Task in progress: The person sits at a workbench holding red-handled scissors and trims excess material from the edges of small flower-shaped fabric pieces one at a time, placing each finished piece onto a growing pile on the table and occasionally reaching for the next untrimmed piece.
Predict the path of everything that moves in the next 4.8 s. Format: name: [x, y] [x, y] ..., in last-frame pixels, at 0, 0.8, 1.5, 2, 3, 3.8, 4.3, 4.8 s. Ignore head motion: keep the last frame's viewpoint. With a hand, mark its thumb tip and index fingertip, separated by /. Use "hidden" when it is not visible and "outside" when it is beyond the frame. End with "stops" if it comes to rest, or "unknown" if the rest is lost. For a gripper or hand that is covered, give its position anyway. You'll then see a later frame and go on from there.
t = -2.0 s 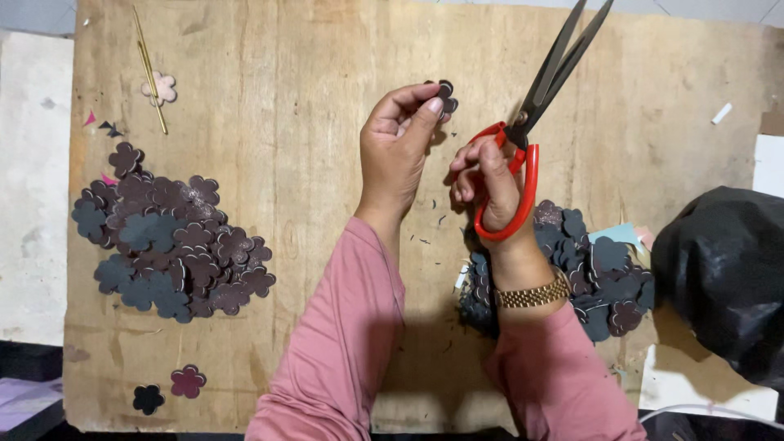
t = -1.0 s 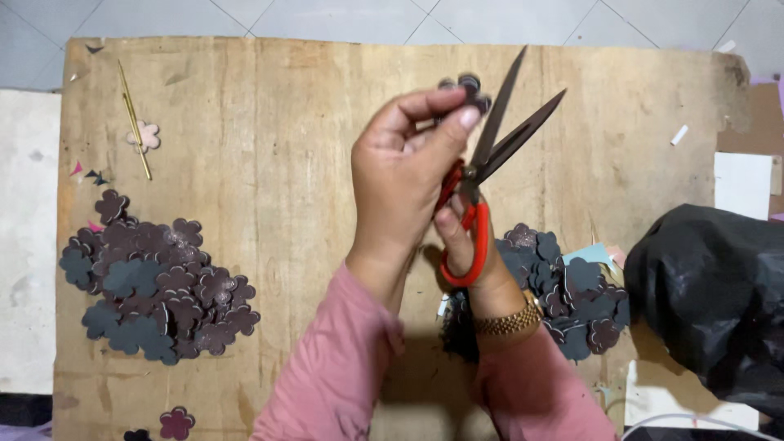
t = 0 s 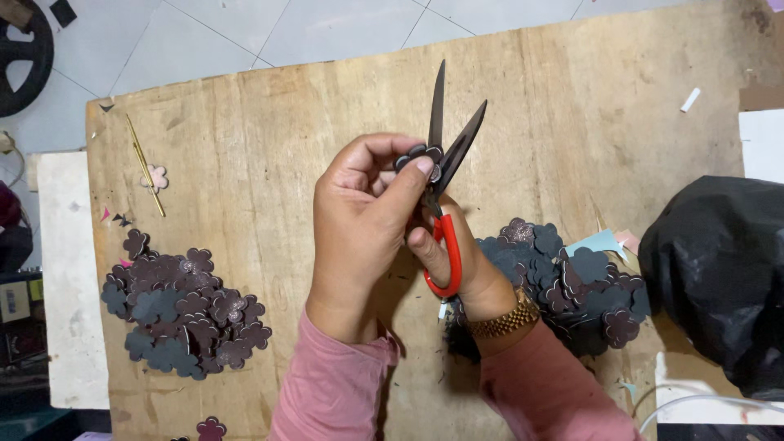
red-handled scissors: [430, 195] [421, 199] [421, 197] [421, 193] [414, 199] stops
dark brown fabric flower: [420, 164] [412, 169] [412, 166] [409, 163] [387, 156] stops
left hand: [421, 163]/[414, 151] [409, 160]/[399, 160] [410, 159]/[398, 161] [405, 156]/[395, 158] [391, 153]/[384, 151] stops
right hand: [417, 239]/[398, 180] [407, 245]/[384, 209] [407, 236]/[374, 197] [414, 226]/[387, 207] [420, 241]/[375, 196] [413, 238]/[378, 219] [409, 234]/[370, 203] [412, 231]/[381, 214]

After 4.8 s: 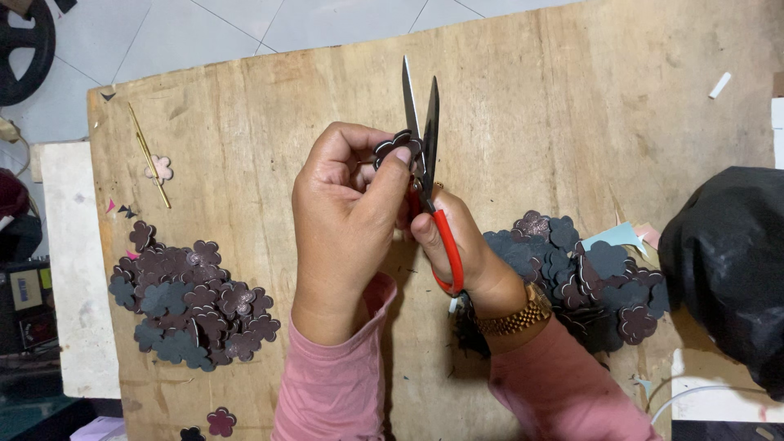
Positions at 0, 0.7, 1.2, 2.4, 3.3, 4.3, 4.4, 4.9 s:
dark brown fabric flower: [398, 149] [389, 146] [388, 148] [373, 133] [381, 133] [411, 156] stops
left hand: [402, 150]/[393, 146] [394, 146]/[386, 140] [392, 148]/[384, 143] [379, 142]/[351, 109] [381, 145]/[369, 133] [406, 149]/[410, 136] [401, 150]/[403, 139] [402, 151]/[398, 139]
right hand: [423, 224]/[390, 206] [419, 226]/[395, 216] [421, 227]/[398, 219] [414, 228]/[401, 232] [420, 243]/[393, 224] [428, 237]/[392, 187] [412, 233]/[385, 205] [418, 246]/[383, 187]

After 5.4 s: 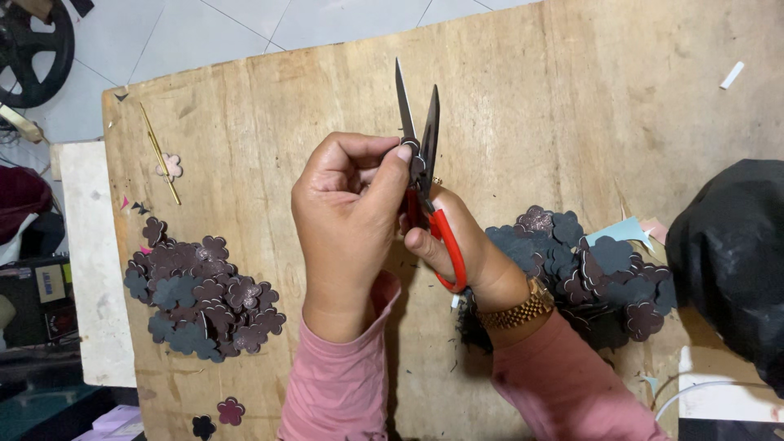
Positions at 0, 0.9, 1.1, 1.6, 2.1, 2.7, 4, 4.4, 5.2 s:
dark brown fabric flower: [410, 157] [413, 154] [411, 156] [412, 152] [410, 150] [388, 148] [369, 139] [363, 138] [371, 143]
left hand: [400, 149]/[394, 146] [405, 147]/[395, 153] [403, 151]/[396, 155] [404, 149]/[397, 150] [403, 146]/[396, 148] [389, 143]/[374, 124] [372, 143]/[341, 108] [368, 139]/[336, 103] [374, 147]/[342, 109]
right hand: [411, 240]/[384, 193] [425, 221]/[386, 191] [425, 238]/[382, 196] [420, 219]/[390, 199] [422, 217]/[397, 211] [418, 218]/[394, 211] [412, 221]/[405, 226] [406, 221]/[405, 228] [414, 234]/[399, 225]

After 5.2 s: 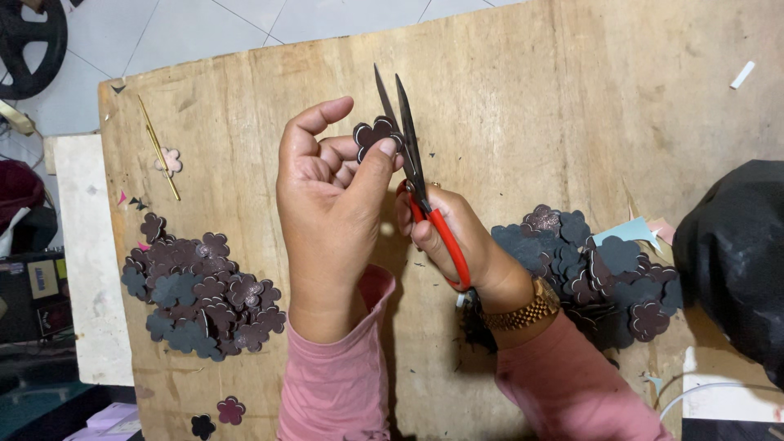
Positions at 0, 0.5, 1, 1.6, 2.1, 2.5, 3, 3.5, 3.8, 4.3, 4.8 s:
dark brown fabric flower: [379, 140] [376, 137] [373, 134] [375, 129] [385, 135] [385, 137] [395, 138] [398, 138] [398, 141] [391, 138] [401, 143]
left hand: [382, 143]/[349, 104] [383, 138]/[360, 118] [373, 141]/[358, 130] [376, 138]/[363, 121] [385, 144]/[371, 133] [386, 140]/[374, 130] [396, 146]/[386, 136] [398, 147]/[389, 139] [399, 151]/[390, 143] [394, 146]/[381, 139] [400, 152]/[393, 147]
right hand: [421, 233]/[403, 223] [419, 224]/[410, 228] [414, 223]/[408, 227] [420, 232]/[404, 224] [425, 240]/[403, 218] [421, 248]/[397, 215] [421, 248]/[394, 214] [425, 246]/[391, 211] [429, 244]/[389, 210] [428, 244]/[389, 215] [424, 247]/[382, 197]

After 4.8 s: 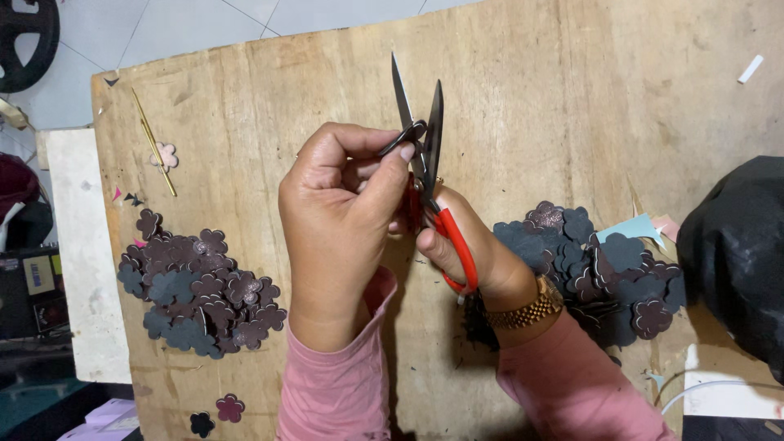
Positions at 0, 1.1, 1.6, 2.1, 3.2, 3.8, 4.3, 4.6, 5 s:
left hand: [401, 147]/[395, 142] [408, 144]/[399, 140] [411, 153]/[399, 149] [411, 151]/[397, 151] [395, 140]/[390, 137] [392, 137]/[388, 122] [388, 137]/[381, 122] stops
right hand: [426, 244]/[382, 193] [436, 247]/[388, 191] [425, 240]/[389, 198] [427, 242]/[391, 206] [437, 231]/[400, 208] [429, 229]/[410, 221] [425, 230]/[407, 222] [424, 228]/[407, 224] [418, 227]/[408, 223]

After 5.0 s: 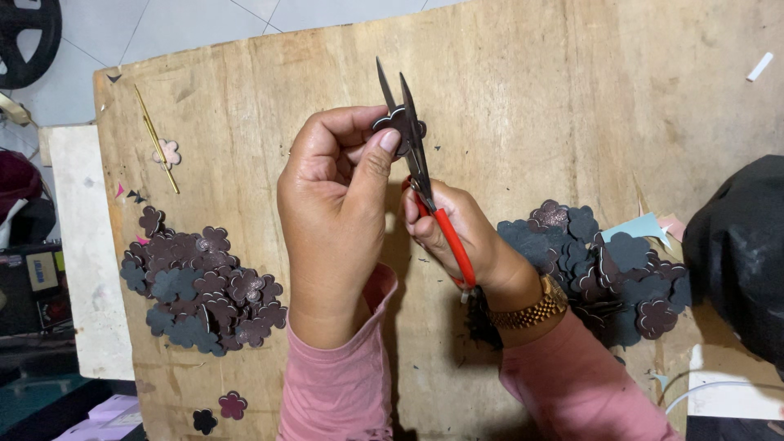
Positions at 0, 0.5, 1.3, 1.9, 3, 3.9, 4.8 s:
red-handled scissors: [421, 183] [437, 179] [460, 142] [447, 256] [627, 407] outside outside
dark brown fabric flower: [398, 129] [392, 124] [412, 205] [379, 291] [477, 395] outside outside
left hand: [392, 132]/[385, 116] [380, 134]/[369, 113] [404, 213]/[409, 188] [356, 309]/[353, 277] unknown
right hand: [422, 225]/[411, 221] [453, 227]/[409, 210] [465, 174]/[421, 176] [387, 290]/[396, 281] [488, 411]/[509, 400] outside outside

